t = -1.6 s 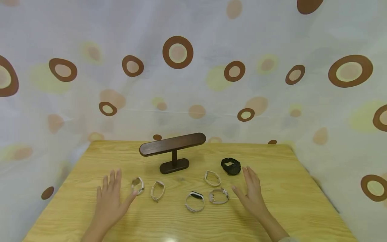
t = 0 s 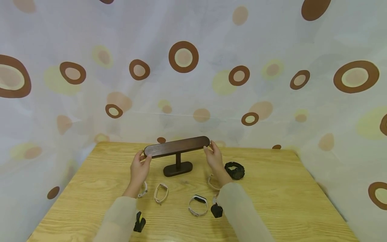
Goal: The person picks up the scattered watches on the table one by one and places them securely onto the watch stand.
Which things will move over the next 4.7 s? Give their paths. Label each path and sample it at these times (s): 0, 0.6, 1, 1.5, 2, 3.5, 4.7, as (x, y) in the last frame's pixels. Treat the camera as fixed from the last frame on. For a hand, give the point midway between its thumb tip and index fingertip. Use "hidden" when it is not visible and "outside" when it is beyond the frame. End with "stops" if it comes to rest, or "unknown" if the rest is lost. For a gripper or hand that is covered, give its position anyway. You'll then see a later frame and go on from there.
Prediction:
dark wooden watch stand: (178, 149) (178, 149) (178, 150) (179, 151) (182, 152) (196, 153) (198, 153)
left hand: (153, 151) (152, 151) (152, 150) (153, 150) (156, 149) (171, 149) (169, 154)
right hand: (212, 142) (212, 141) (212, 143) (213, 145) (216, 147) (231, 150) (230, 153)

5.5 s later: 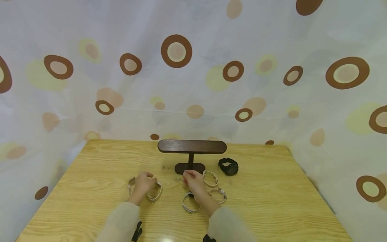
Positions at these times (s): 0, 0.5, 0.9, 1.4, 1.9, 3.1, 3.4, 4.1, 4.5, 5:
cream watch with round dial: (156, 192) (156, 192) (160, 191) (173, 176) (177, 176) (191, 180) (197, 182) (211, 178) (219, 174) (228, 165)
left hand: (160, 176) (164, 180) (168, 179) (176, 169) (180, 169) (177, 172) (168, 165) (176, 149) stops
right hand: (188, 170) (175, 178) (174, 180) (179, 172) (182, 172) (194, 178) (200, 180) (213, 176) (221, 171) (230, 162)

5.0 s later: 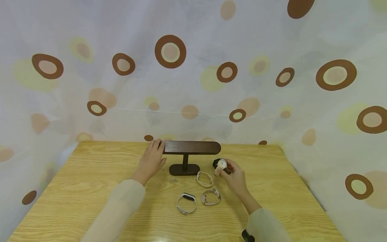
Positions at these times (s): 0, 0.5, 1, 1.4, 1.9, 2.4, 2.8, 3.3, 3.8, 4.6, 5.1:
cream watch with round dial: (222, 165) (226, 156) (224, 149) (222, 149) (220, 149) (219, 148) (218, 148) stops
right hand: (224, 163) (228, 153) (226, 147) (224, 146) (222, 146) (221, 146) (219, 147) stops

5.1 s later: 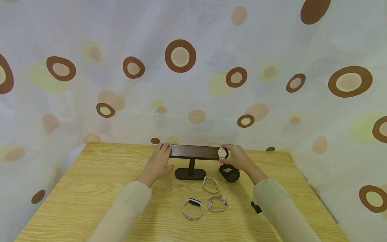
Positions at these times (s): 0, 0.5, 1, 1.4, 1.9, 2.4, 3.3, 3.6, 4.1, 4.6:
cream watch with round dial: (223, 153) (222, 154) (220, 154) (218, 153) (216, 153) (214, 153) (207, 153) (204, 153) (200, 153) (200, 153)

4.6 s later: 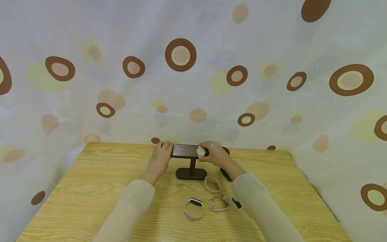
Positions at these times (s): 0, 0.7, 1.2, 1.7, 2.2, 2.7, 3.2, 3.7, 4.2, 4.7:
silver watch with white dial and pale strap: (218, 203) (218, 203) (218, 203) (218, 203) (212, 203) (210, 197) (203, 192) (199, 189) (188, 184) (182, 185)
left hand: (178, 149) (178, 149) (171, 153) (181, 170) (200, 184) (211, 191) (210, 188) (206, 186) (195, 182) (189, 182)

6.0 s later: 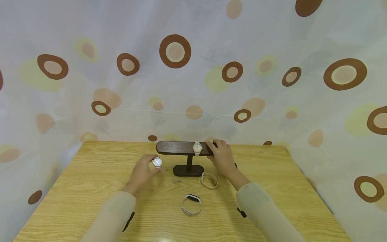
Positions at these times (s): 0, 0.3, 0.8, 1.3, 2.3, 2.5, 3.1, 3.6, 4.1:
silver watch with white dial and pale strap: (157, 163) (153, 158) (151, 151) (156, 148) (158, 148) (159, 148) (161, 148) (165, 148) (170, 149)
left hand: (166, 161) (162, 157) (161, 150) (165, 147) (167, 148) (168, 148) (169, 148) (173, 149) (179, 149)

